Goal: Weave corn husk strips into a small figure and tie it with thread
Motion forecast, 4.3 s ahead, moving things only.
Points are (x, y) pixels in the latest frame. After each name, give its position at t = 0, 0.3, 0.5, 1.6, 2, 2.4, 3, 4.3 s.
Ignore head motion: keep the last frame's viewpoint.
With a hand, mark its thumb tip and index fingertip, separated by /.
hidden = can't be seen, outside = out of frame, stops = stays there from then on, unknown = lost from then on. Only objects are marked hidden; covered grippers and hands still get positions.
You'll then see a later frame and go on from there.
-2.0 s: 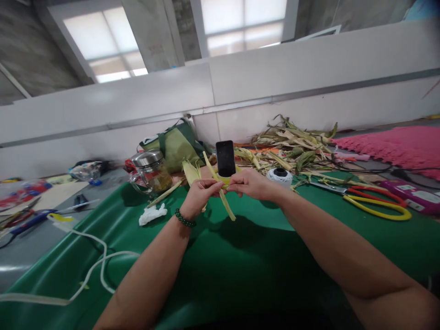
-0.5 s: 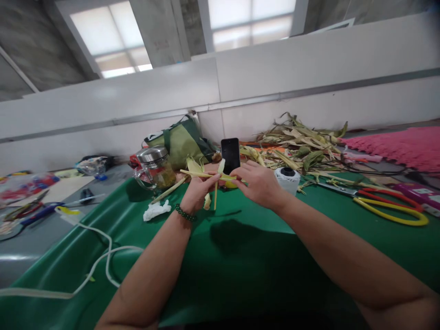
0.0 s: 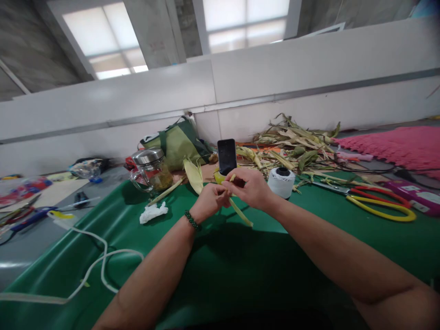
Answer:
knotted corn husk strips: (225, 186) (219, 176) (220, 178) (211, 170) (217, 174) (218, 173) (213, 173) (223, 184)
left hand: (236, 190)/(229, 204) (226, 181)/(227, 180) (228, 184)/(228, 180) (209, 170)/(209, 166) (212, 178)/(215, 169) (214, 179)/(217, 174) (208, 175)/(209, 170) (228, 183)/(229, 178)
right hand: (224, 182)/(226, 186) (226, 180)/(223, 181) (226, 181)/(223, 183) (228, 176)/(233, 184) (231, 178)/(223, 174) (230, 176)/(233, 178) (234, 179)/(237, 183) (221, 180)/(220, 183)

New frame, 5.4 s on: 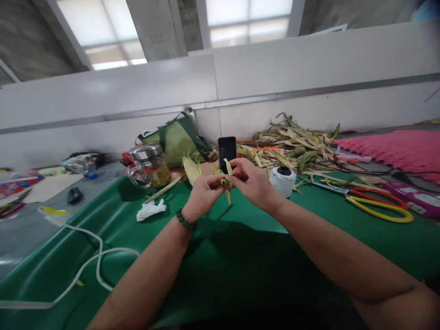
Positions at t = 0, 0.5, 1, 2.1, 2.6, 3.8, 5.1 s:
knotted corn husk strips: (225, 182) (224, 178) (223, 176) (223, 172) (224, 172) (220, 180) (222, 180)
left hand: (233, 187)/(234, 182) (231, 181)/(230, 179) (229, 176)/(227, 175) (224, 172)/(220, 173) (226, 172)/(225, 173) (235, 183)/(218, 177) (231, 184)/(217, 178)
right hand: (228, 175)/(226, 168) (230, 176)/(226, 178) (228, 176)/(223, 176) (221, 182)/(218, 179) (225, 170)/(233, 181) (221, 185)/(219, 186) (223, 181)/(224, 185)

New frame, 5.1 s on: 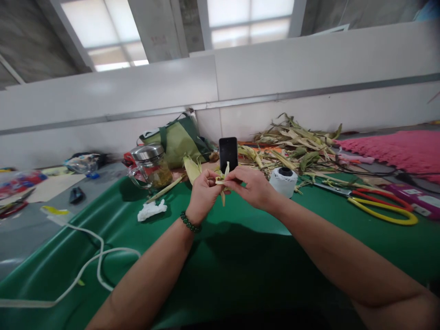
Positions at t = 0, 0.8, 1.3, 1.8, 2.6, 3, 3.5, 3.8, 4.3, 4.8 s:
knotted corn husk strips: (223, 181) (226, 182) (226, 180) (227, 178) (227, 180) (226, 184) (230, 180) (233, 180) (226, 180) (229, 180)
left hand: (232, 184)/(218, 179) (236, 187)/(224, 183) (233, 183)/(225, 182) (235, 181)/(225, 173) (237, 189)/(232, 184) (239, 194)/(236, 198) (240, 185)/(235, 181) (238, 184)/(231, 179) (236, 183)/(232, 181) (240, 186)/(235, 188)
right hand: (224, 182)/(225, 186) (228, 182)/(224, 183) (230, 180)/(227, 180) (234, 177)/(229, 175) (230, 180)/(230, 184) (229, 179)/(229, 185) (229, 176)/(234, 178) (241, 155)/(248, 163) (228, 175)/(233, 183) (240, 163)/(244, 173)

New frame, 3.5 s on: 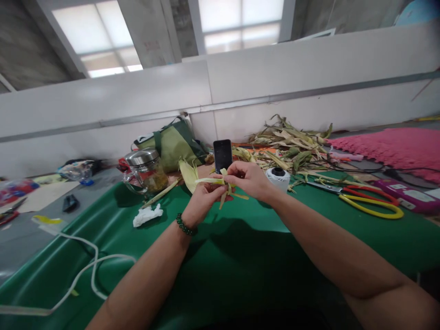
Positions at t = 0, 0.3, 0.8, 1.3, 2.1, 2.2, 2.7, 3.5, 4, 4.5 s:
left hand: (233, 187)/(229, 183) (232, 187)/(225, 182) (230, 186)/(226, 184) (233, 188)/(229, 191) (238, 193)/(234, 200) (235, 187)/(233, 195) (218, 175)/(226, 170) (223, 178)/(224, 171) (227, 182)/(229, 186) (234, 191)/(228, 199)
right hand: (222, 179)/(227, 181) (234, 158)/(241, 165) (222, 178)/(227, 185) (233, 165)/(237, 175) (224, 175)/(228, 182) (227, 169)/(228, 170) (217, 196)/(215, 188) (220, 179)/(221, 178) (218, 192)/(219, 185) (222, 182)/(228, 186)

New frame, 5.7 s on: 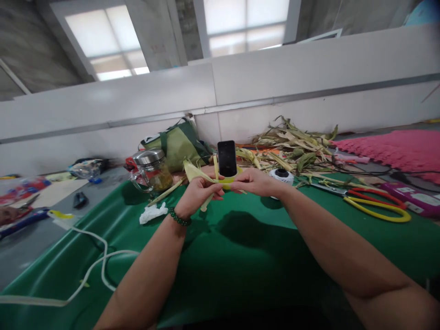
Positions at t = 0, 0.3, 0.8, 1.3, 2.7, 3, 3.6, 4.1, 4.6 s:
knotted corn husk strips: (217, 182) (225, 185) (223, 178) (227, 162) (222, 173) (228, 169) (239, 150) (219, 174) (221, 178)
left hand: (227, 185)/(226, 183) (237, 191)/(231, 201) (227, 180)/(224, 172) (217, 169)/(222, 172) (205, 167)/(203, 170) (230, 181)/(228, 186) (206, 165)/(211, 175) (219, 175)/(216, 174) (223, 177)/(226, 176)
right hand: (227, 186)/(234, 195) (223, 181)/(228, 188) (226, 171)/(231, 176) (234, 157)/(237, 163) (231, 174)/(232, 180) (232, 165)/(232, 171) (244, 159)/(244, 159) (223, 181)/(223, 185) (225, 169)/(230, 180)

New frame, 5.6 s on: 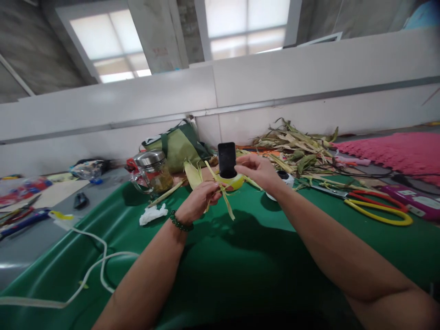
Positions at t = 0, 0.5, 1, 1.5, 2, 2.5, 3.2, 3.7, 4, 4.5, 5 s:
knotted corn husk strips: (221, 187) (229, 199) (224, 191) (221, 182) (228, 174) (225, 181) (227, 180) (225, 186) (231, 211) (222, 173) (221, 174)
left hand: (224, 182)/(230, 190) (239, 202)/(242, 209) (229, 182)/(230, 194) (226, 177)/(223, 185) (232, 165)/(233, 173) (233, 180)/(235, 181) (235, 182)/(236, 190) (234, 188)/(232, 193) (238, 204)/(236, 203) (227, 172)/(227, 173) (226, 171)/(226, 177)
right hand: (235, 166)/(236, 165) (223, 188)/(234, 197) (228, 192)/(231, 194) (224, 184)/(226, 183) (231, 178)/(234, 181) (233, 181)/(234, 185) (231, 169)/(235, 177) (234, 167)/(235, 170) (224, 187)/(230, 198) (230, 177)/(237, 193) (226, 189)/(233, 201)

